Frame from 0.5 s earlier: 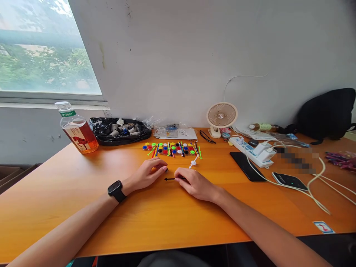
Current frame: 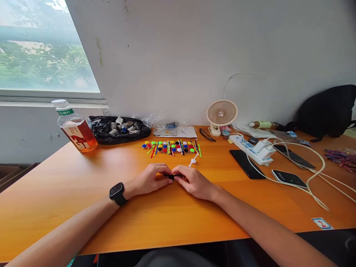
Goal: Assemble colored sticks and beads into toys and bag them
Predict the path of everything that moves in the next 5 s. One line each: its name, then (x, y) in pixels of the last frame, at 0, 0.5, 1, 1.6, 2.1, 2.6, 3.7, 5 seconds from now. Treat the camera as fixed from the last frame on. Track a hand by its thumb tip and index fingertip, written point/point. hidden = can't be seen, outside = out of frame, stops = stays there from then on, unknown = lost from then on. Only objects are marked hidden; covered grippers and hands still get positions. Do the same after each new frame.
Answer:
left hand: (173, 181)/(175, 178) (174, 180)/(174, 179) (174, 182)/(172, 180) (175, 183)/(172, 177) (174, 182)/(174, 178) (174, 181)/(175, 177) (172, 178)/(168, 182) (166, 162)/(167, 166)
right hand: (176, 178)/(171, 177) (176, 175)/(171, 175) (175, 176)/(174, 178) (179, 171)/(174, 173) (177, 176)/(174, 177) (178, 174)/(177, 174) (176, 176)/(175, 176) (196, 159)/(192, 158)

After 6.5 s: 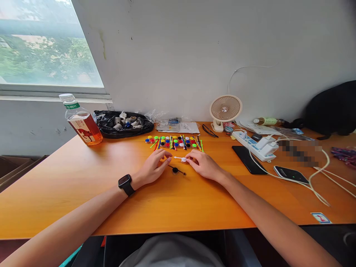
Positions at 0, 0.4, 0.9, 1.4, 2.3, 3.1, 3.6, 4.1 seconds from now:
black stick: (176, 170) (176, 170) (178, 172) (178, 167) (191, 159) (197, 158) stops
black bead: (175, 170) (175, 170) (176, 170) (178, 168) (195, 159) (199, 158) stops
white stick-and-bead toy: (184, 159) (180, 164) (177, 164) (176, 166) (188, 157) (190, 155) stops
left hand: (171, 158)/(172, 159) (171, 161)/(174, 159) (173, 169)/(178, 160) (175, 169)/(174, 167) (158, 153)/(156, 149) (157, 152)/(151, 154) stops
right hand: (187, 159)/(185, 161) (186, 162)/(180, 164) (180, 169)/(177, 166) (179, 172)/(174, 167) (192, 157)/(191, 159) stops

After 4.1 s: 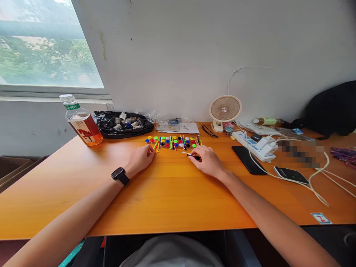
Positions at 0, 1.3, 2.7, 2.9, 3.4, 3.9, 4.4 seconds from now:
red stick: (154, 148) (150, 142) (147, 151) (150, 155) (141, 149) (151, 152) (168, 164)
red bead: (152, 141) (152, 141) (149, 153) (147, 155) (145, 153) (157, 156) (176, 169)
left hand: (155, 152)/(152, 154) (149, 148)/(149, 144) (141, 142)/(142, 147) (143, 144)/(144, 149) (131, 139)/(137, 142) (142, 144)/(146, 148) (159, 159)/(164, 162)
right hand: (190, 156)/(192, 157) (189, 159)/(190, 159) (189, 160)/(190, 159) (188, 160)/(190, 159) (188, 160)/(189, 160) (188, 161)/(189, 160) (184, 164)/(184, 162)

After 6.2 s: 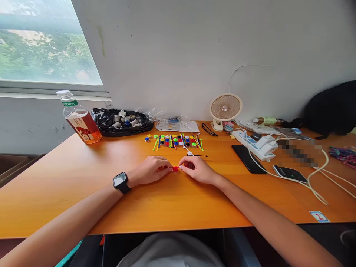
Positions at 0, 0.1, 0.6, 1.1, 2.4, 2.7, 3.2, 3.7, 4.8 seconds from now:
left hand: (171, 169)/(175, 171) (171, 169)/(175, 171) (172, 169)/(176, 169) (173, 171)/(178, 172) (175, 173)/(177, 156) (172, 168)/(177, 157) (173, 167)/(177, 166) (174, 167)/(177, 154) (159, 153)/(159, 147)
right hand: (180, 168)/(180, 170) (180, 167)/(181, 169) (180, 168)/(179, 171) (179, 168)/(181, 171) (182, 158)/(181, 158) (182, 158)/(181, 158) (181, 159)/(180, 162) (188, 148)/(187, 158) (183, 161)/(182, 163)

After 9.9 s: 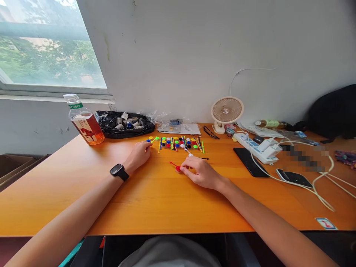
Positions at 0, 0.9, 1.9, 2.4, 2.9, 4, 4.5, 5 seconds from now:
red stick: (177, 168) (178, 167) (178, 167) (178, 167) (177, 166) (178, 166) (177, 167) (190, 156)
green stick: (154, 141) (153, 138) (154, 138) (153, 141) (153, 142) (152, 141) (148, 145) (158, 160)
green bead: (157, 139) (157, 139) (157, 139) (157, 139) (157, 138) (157, 139) (153, 147) (162, 164)
left hand: (149, 148)/(154, 146) (148, 146)/(153, 145) (148, 145)/(152, 144) (148, 147)/(153, 146) (149, 146)/(153, 143) (147, 146)/(152, 146) (139, 142)/(144, 143) (150, 151)/(149, 157)
right hand: (182, 169)/(181, 172) (182, 169)/(181, 173) (181, 169)/(181, 173) (181, 170)/(181, 173) (181, 169)/(182, 174) (181, 170)/(181, 174) (180, 178)/(172, 168) (186, 164)/(190, 166)

